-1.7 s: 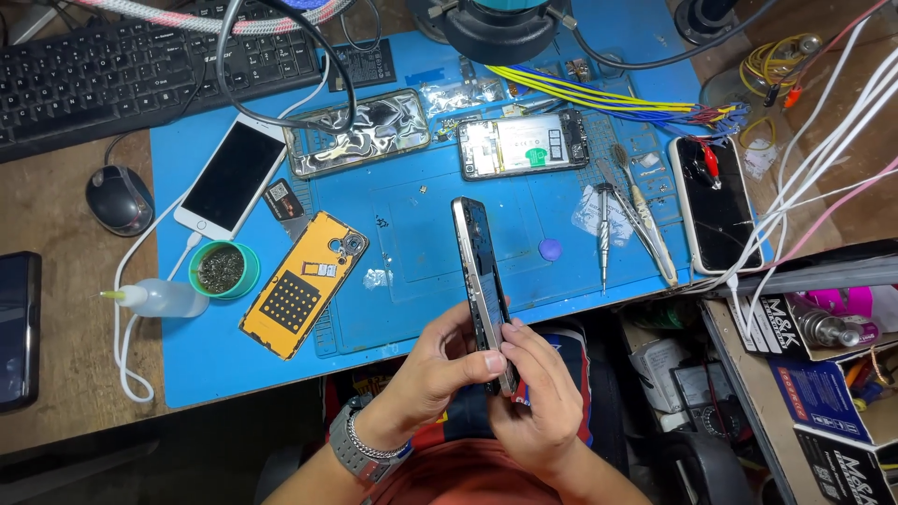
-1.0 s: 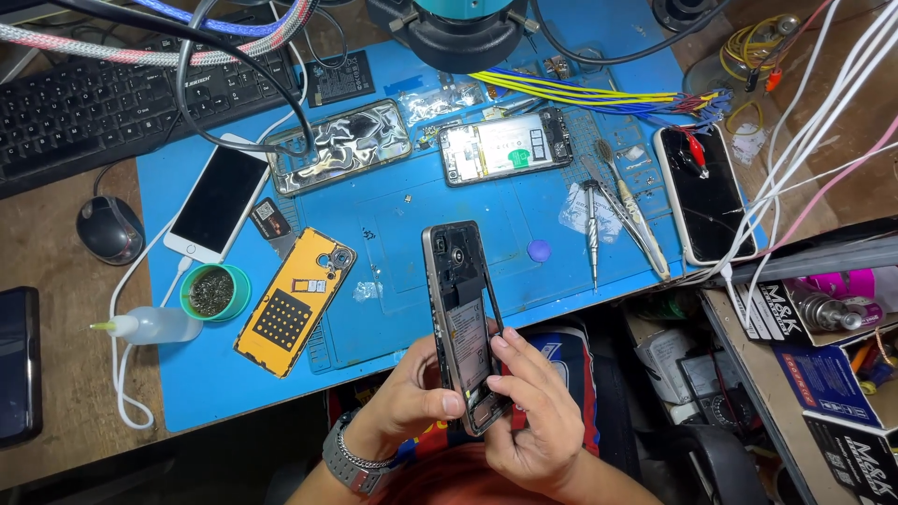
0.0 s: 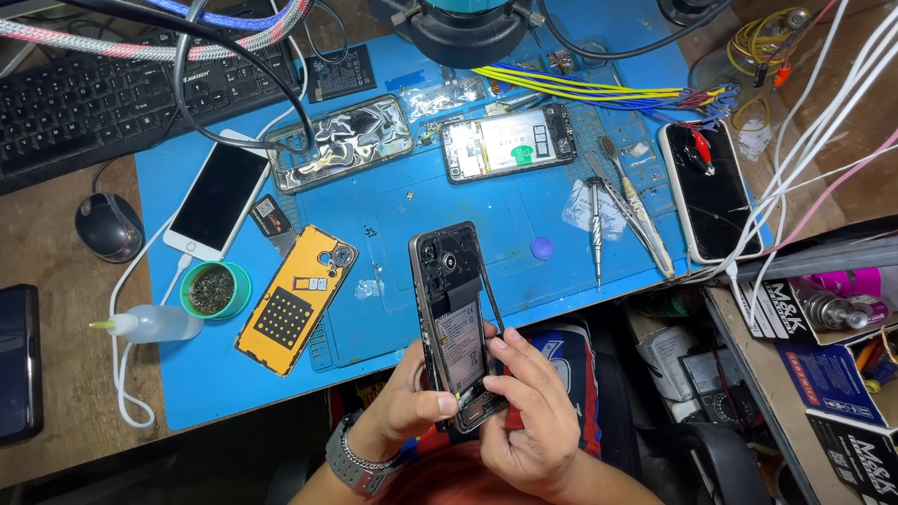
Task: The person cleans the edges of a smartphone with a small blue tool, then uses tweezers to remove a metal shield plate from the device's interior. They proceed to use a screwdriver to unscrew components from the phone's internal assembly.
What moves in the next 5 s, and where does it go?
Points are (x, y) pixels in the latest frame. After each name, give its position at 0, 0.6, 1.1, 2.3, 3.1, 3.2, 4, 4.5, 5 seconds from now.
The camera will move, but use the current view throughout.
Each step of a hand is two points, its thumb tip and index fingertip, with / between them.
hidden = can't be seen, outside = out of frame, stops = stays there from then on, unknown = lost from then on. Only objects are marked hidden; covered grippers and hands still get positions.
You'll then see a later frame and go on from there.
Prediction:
smartphone body with exposed battery: (449, 325) (457, 328) (466, 353) (471, 344) stops
phone midframe with black camera cover: (462, 325) (461, 328) (469, 353) (479, 342) stops
metal tweezers: (627, 222) (627, 222) (621, 212) (512, 377) (490, 370) (488, 369) (483, 364) (487, 368) (492, 364)
small yellow-green tape strip: (457, 397) (448, 389) (462, 412) (480, 404) hidden hidden hidden hidden hidden
left hand: (456, 398)/(492, 326) (440, 381)/(488, 335) (447, 407)/(503, 353) (472, 394)/(512, 359) (489, 403)/(518, 355) stops
right hand: (506, 396)/(490, 376) (539, 342)/(534, 329) (626, 219)/(628, 203) (515, 383)/(518, 378) (515, 425)/(502, 381) (511, 427)/(500, 381) (500, 420)/(490, 373) (507, 413)/(497, 372) (513, 409)/(505, 370)

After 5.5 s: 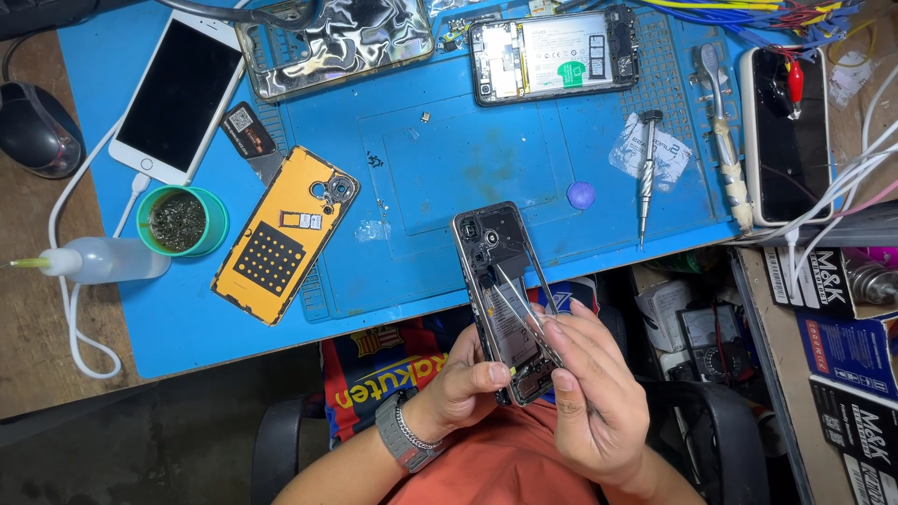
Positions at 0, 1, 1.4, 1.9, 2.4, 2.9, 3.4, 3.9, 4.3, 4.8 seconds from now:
metal tweezers: (546, 337) (692, 181) stops
left hand: (510, 371)/(541, 312) (513, 367)/(541, 322) (514, 372)/(512, 349) (496, 360)/(522, 317) (502, 361)/(531, 319) (504, 358)/(514, 333) (496, 356)/(529, 348) (508, 359)/(528, 341) (500, 355)/(526, 341) (510, 359)/(527, 337)
right hand: (564, 372)/(546, 332) (516, 291)/(516, 274) (495, 324)/(506, 299) (516, 304)/(510, 284) (507, 283)/(507, 278) (519, 279)/(519, 293) (503, 273)/(501, 273) (502, 277)/(520, 289) (504, 265)/(507, 270) (506, 273)/(519, 285)

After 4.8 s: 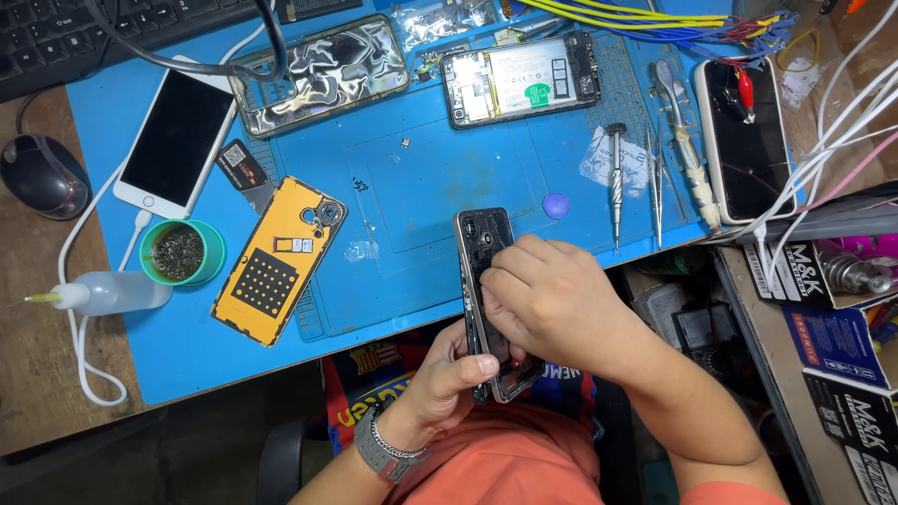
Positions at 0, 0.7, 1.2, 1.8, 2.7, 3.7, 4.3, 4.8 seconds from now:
smartphone body with exposed battery: (485, 306) (480, 303) (477, 301) (489, 308) (456, 303) (452, 297) (451, 290) (466, 303)
phone midframe with black camera cover: (498, 304) (494, 301) (493, 299) (519, 301) (507, 277) (504, 282) (534, 260) (328, 305)
left hand: (495, 363)/(513, 342) (479, 354)/(509, 343) (474, 354)/(510, 328) (503, 366)/(515, 319) (475, 358)/(497, 308) (461, 348)/(498, 306) (451, 334)/(497, 302) (387, 370)/(375, 334)
right hand: (486, 281)/(499, 291) (492, 271)/(491, 273) (501, 263)/(504, 268) (518, 330)/(525, 348) (511, 257)/(497, 267) (490, 226)/(479, 230) (559, 358)/(561, 329) (393, 387)/(394, 343)

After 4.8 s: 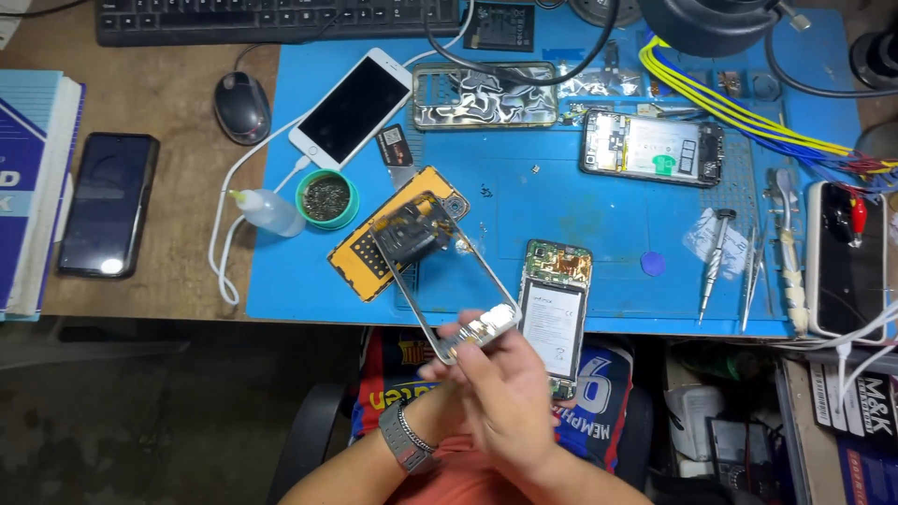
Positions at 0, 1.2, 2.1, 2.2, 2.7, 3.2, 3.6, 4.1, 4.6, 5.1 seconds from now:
smartphone body with exposed battery: (551, 320) (551, 316) (571, 331) (548, 338) (550, 345) (530, 354) (527, 352) (513, 357) (533, 346) (532, 340)
phone midframe with black camera cover: (445, 278) (401, 232) stops
small yellow-green tape strip: hidden (518, 366) (521, 396) (521, 399) (516, 404) (504, 396) (507, 398) (510, 400) (514, 402) (525, 411)
left hand: (463, 356)/(458, 322) (516, 377)/(540, 357) (539, 372)/(559, 367) (530, 350)/(553, 338) (535, 352)/(554, 343) (535, 334)/(543, 310) (533, 342)/(528, 324) (506, 354)/(507, 329) (548, 335)/(530, 290) (508, 310)/(515, 289)
right hand: (486, 364)/(492, 329) (412, 464)/(379, 431) (570, 402)/(557, 396) (566, 405)/(549, 407) (557, 402)/(547, 406) (540, 404)/(528, 397) (544, 397)/(538, 400) (534, 404)/(529, 384) (552, 402)/(544, 405) (573, 397)/(552, 386)

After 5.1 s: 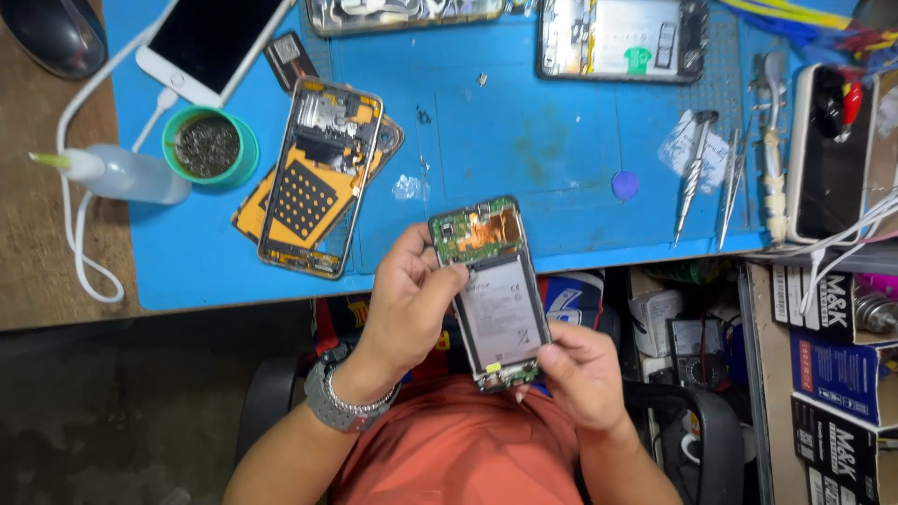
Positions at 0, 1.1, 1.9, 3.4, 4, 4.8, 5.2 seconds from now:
smartphone body with exposed battery: (492, 295) (502, 238) (513, 231) stops
metal tweezers: (731, 188) (731, 188) (645, 301) (617, 305) (597, 302) (587, 296) (573, 308)
small yellow-green tape strip: (492, 368) (563, 247) stops
left hand: (461, 266)/(468, 239) (443, 296)/(409, 243) (560, 272)/(559, 220) (567, 267)/(566, 223) stops
right hand: (542, 352)/(519, 338) (582, 274)/(587, 242) (650, 325)/(648, 309) (623, 329)/(620, 300) (599, 328)/(603, 298) (585, 325)/(592, 294) (572, 330)/(576, 295)

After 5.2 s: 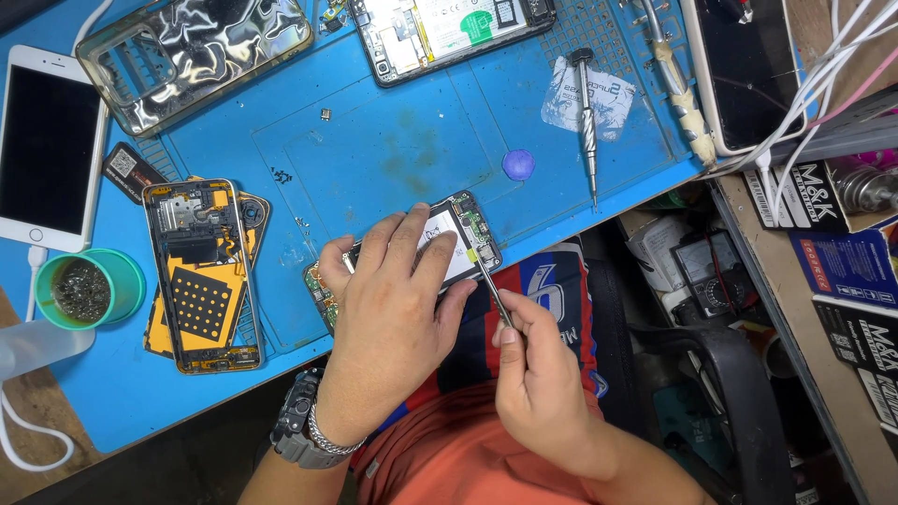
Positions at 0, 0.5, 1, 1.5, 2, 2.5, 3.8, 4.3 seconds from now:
metal tweezers: (504, 311) (509, 302) (498, 297) (504, 303) (501, 298) (500, 289) (515, 294) hidden
small yellow-green tape strip: (473, 255) (474, 256) (475, 256) (474, 253) (477, 256) (478, 253) (490, 253) (724, 273)
left hand: (464, 283)/(448, 244) (465, 285)/(461, 250) (465, 278)/(467, 252) (465, 281)/(461, 245) (464, 287)/(459, 247) (461, 286)/(457, 249) (458, 287)/(465, 236) (458, 292)/(463, 239)
right hand: (508, 336)/(507, 294) (517, 325)/(509, 298) (505, 303)/(505, 340) (501, 296)/(502, 329) (496, 300)/(500, 328) (500, 292)/(489, 323) (517, 290)/(507, 325) (630, 318)/(643, 341)

